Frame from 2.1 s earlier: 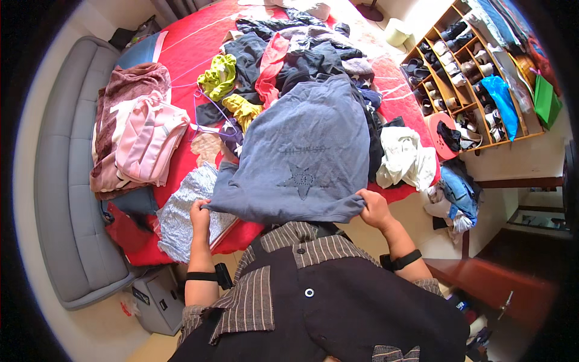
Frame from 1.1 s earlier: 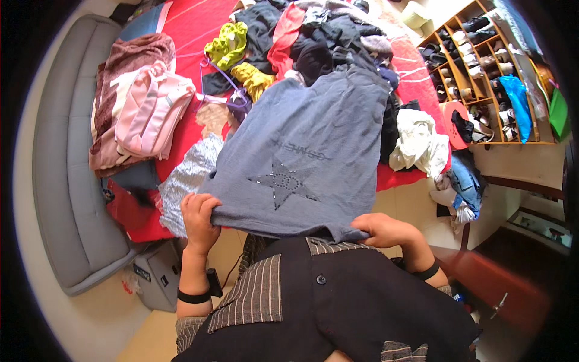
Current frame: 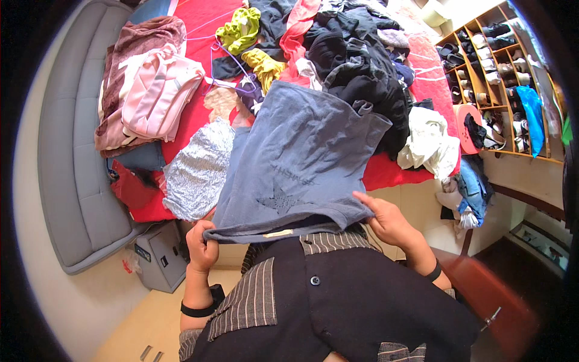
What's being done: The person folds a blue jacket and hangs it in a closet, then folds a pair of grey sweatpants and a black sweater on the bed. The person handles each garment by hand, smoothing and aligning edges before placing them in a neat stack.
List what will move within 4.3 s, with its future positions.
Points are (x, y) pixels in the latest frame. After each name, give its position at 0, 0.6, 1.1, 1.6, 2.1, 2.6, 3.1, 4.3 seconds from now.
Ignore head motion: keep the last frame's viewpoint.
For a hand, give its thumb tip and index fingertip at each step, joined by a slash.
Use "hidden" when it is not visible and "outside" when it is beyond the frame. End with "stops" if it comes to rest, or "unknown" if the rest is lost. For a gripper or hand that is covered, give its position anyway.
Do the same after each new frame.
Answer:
blue-grey sweatshirt with star: (299, 167) (307, 156) (327, 128) (363, 103) (344, 77) (341, 227) outside (345, 95)
left hand: (212, 232)/(213, 231) (230, 200)/(230, 192) (214, 154)/(216, 155) (337, 149)/(332, 97) (310, 129)/(299, 97) (119, 198)/(105, 182) unknown
right hand: (367, 216)/(357, 196) (366, 218)/(358, 200) (414, 88)/(409, 82) (384, 15)/(363, 16) outside (487, 258)/(475, 240) unknown

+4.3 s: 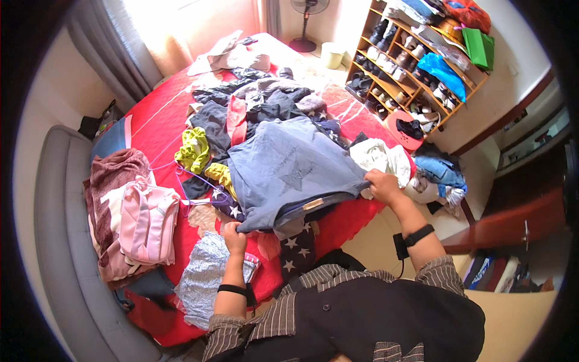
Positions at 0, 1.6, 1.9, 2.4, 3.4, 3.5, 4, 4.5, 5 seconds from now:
blue-grey sweatshirt with star: (294, 170) (280, 171) (279, 159) (278, 159) (293, 176) (292, 174) (305, 166) (319, 145) (314, 154)
left hand: (240, 231)/(240, 226) (266, 226)/(251, 208) (282, 226)/(281, 213) (264, 227)/(262, 209) (275, 258)/(268, 254) (273, 259)/(265, 257) (308, 231)/(284, 211) (325, 183)/(326, 168) (336, 197)/(338, 182)
right hand: (373, 182)/(369, 180) (298, 186)/(294, 183) (263, 209)/(263, 206) (222, 157)/(221, 160) (345, 191)/(343, 191) (339, 199)/(336, 195) (335, 186)/(326, 192) (325, 158)/(317, 159) (321, 133)/(312, 138)

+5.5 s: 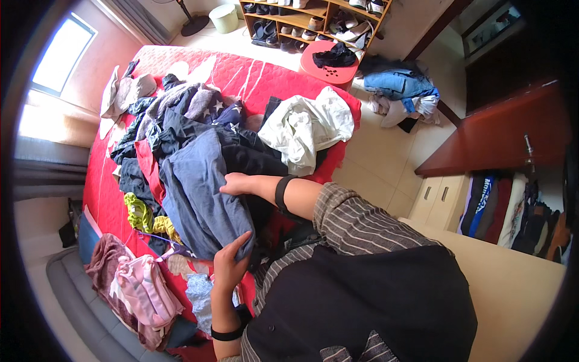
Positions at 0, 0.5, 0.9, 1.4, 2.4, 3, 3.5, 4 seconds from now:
blue-grey sweatshirt with star: (204, 195) (203, 196) (204, 194) (204, 196) (190, 203) (193, 209) (204, 202) (200, 204)
left hand: (248, 253)/(248, 233) (241, 247)/(235, 233) (242, 247)/(237, 233) (245, 246)/(240, 232) (239, 249)/(232, 234) (242, 250)/(242, 229) (242, 252)/(244, 228) (252, 241)/(249, 226)
right hand: (219, 188)/(228, 184) (232, 152)/(230, 158) (234, 171)/(234, 181) (233, 146)/(229, 147) (231, 168)/(231, 173) (199, 180)/(198, 194) (211, 163)/(216, 162) (210, 169)/(212, 167)

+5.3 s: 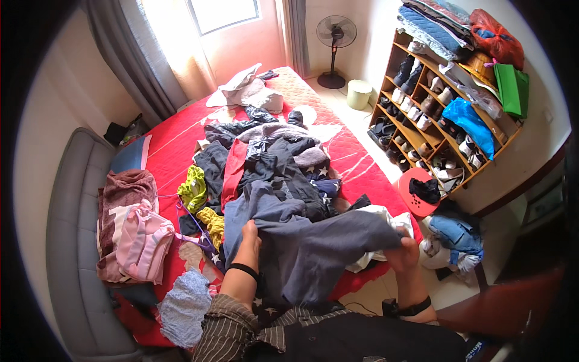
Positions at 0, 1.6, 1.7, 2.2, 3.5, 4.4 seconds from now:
blue-grey sweatshirt with star: (299, 240) (272, 237) (273, 237) (273, 237) (273, 234) (298, 236)
left hand: (251, 217)/(257, 219) (318, 256)/(311, 259) (316, 257)/(309, 261) (305, 263)/(300, 256) (294, 248)/(296, 260) (293, 250)/(298, 246)
right hand: (402, 241)/(392, 233) (300, 246)/(297, 249) (308, 246)/(305, 249) (299, 222)/(295, 225) (292, 246)/(287, 247) (461, 216)/(458, 214)

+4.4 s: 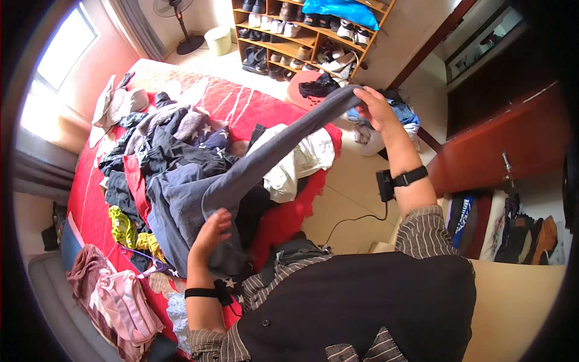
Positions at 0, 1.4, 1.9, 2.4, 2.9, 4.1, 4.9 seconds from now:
blue-grey sweatshirt with star: (199, 208) (208, 213) (205, 219) (205, 225) (186, 239) (192, 240) (193, 237)
left hand: (214, 220)/(219, 214) (247, 255)/(233, 235) (246, 259)/(244, 247) (256, 274)/(253, 263) (264, 279)/(259, 271) (210, 285)/(224, 270) (208, 301)/(215, 286)
right hand: (357, 89)/(352, 89) (252, 229)/(255, 234) (259, 178)/(249, 188) (283, 127)/(274, 132) (163, 174)/(162, 170) (230, 286)/(230, 266) (234, 231)/(235, 237)

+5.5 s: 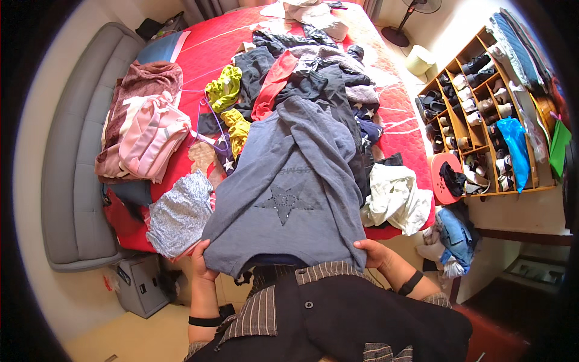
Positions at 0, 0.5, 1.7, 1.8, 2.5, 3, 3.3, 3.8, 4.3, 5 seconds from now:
blue-grey sweatshirt with star: (289, 190) (295, 113) (288, 131) (288, 131) (151, 201) (182, 218) (187, 221) (192, 224) (181, 221) (181, 221)
dark grey garment: hidden hidden hidden hidden (293, 134) (293, 134) (293, 134) (293, 134) (293, 134) (341, 118)
left hand: (206, 239)/(218, 230) (211, 112)/(221, 112) (260, 146)/(263, 143) (254, 146)/(258, 143) (119, 226)/(123, 222) (177, 250)/(179, 253) (182, 254)/(185, 257) (178, 258)/(184, 259) (184, 250)/(182, 252) (218, 227)/(219, 223)
right hand: (353, 242)/(337, 240) (370, 124)/(360, 121) (366, 139)/(360, 141) (364, 137)/(359, 138) (179, 169)/(178, 166) (224, 217)/(227, 218) (228, 225)/(237, 226) (233, 232)/(242, 231) (244, 211)/(245, 211) (375, 104)/(376, 98)

